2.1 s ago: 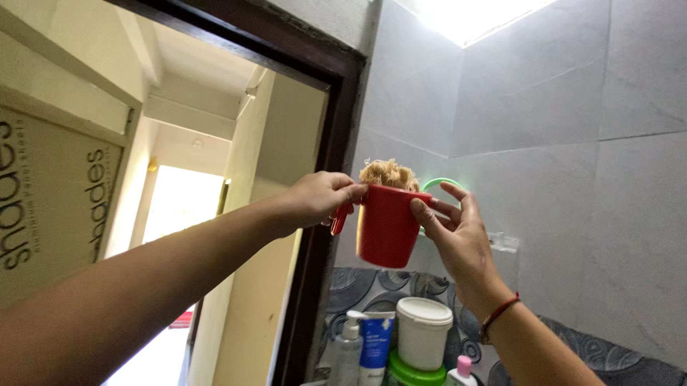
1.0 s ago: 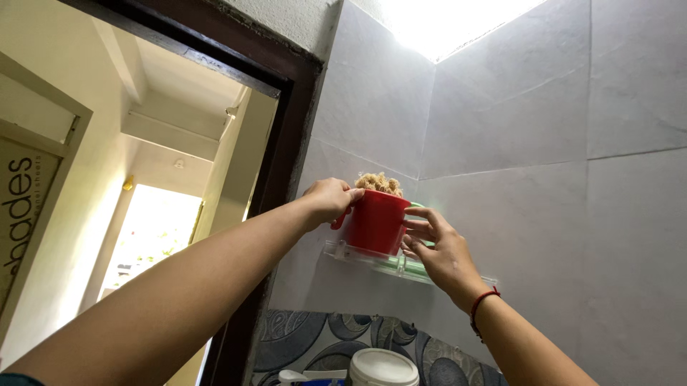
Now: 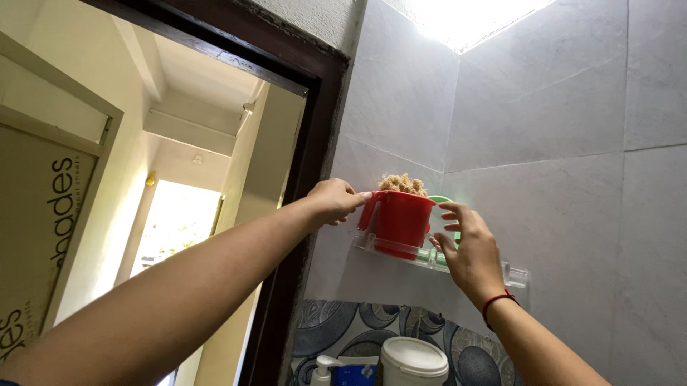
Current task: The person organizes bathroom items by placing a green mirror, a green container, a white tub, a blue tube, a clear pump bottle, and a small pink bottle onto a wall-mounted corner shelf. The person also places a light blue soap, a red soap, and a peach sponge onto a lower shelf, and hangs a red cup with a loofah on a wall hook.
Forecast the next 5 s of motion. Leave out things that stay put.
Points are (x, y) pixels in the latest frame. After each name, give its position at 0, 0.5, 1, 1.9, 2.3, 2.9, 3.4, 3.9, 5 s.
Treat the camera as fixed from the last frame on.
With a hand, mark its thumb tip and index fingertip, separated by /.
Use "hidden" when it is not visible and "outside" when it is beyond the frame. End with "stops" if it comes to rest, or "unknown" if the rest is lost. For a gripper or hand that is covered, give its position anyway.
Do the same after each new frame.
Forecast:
left hand: (371, 194)/(354, 207) (323, 189)/(312, 199) (216, 210)/(209, 222) outside outside outside unknown
right hand: (434, 235)/(441, 208) (404, 230)/(406, 200) (291, 253)/(295, 224) (17, 369)/(33, 327) outside outside outside outside outside

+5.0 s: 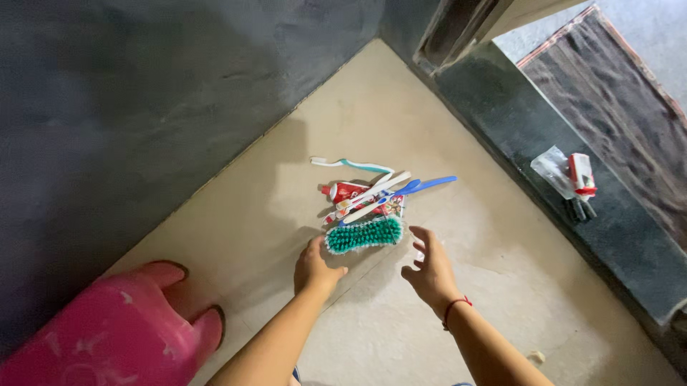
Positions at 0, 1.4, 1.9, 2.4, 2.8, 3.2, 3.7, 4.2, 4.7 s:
green and white scrub brush: (364, 235) (382, 238) (408, 274) (476, 370) outside hidden hidden hidden hidden
left hand: (344, 271)/(321, 237) (344, 273)/(335, 243) (351, 288)/(339, 264) (349, 305)/(334, 296) (357, 311)/(332, 280) (404, 274)/(377, 237) unknown
right hand: (405, 271)/(412, 230) (397, 276)/(401, 236) (407, 298)/(406, 261) (409, 324)/(409, 292) (425, 331)/(425, 289) (476, 302)/(474, 263) outside unknown

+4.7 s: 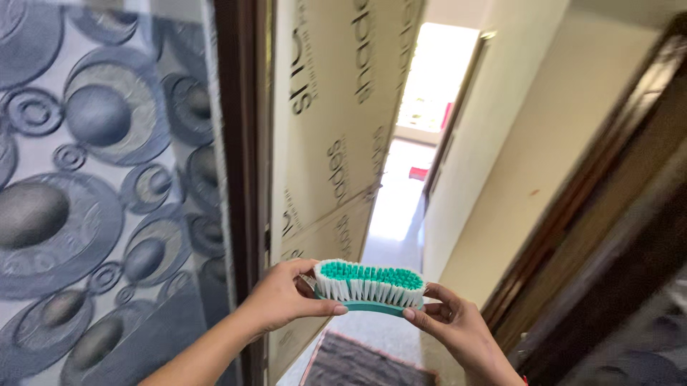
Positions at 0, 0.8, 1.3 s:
green and white scrub brush: (369, 286) (589, 267) outside
left hand: (341, 312)/(339, 281) (549, 283)/(530, 237) outside
right hand: (408, 315)/(412, 293) (627, 318)/(633, 278) outside

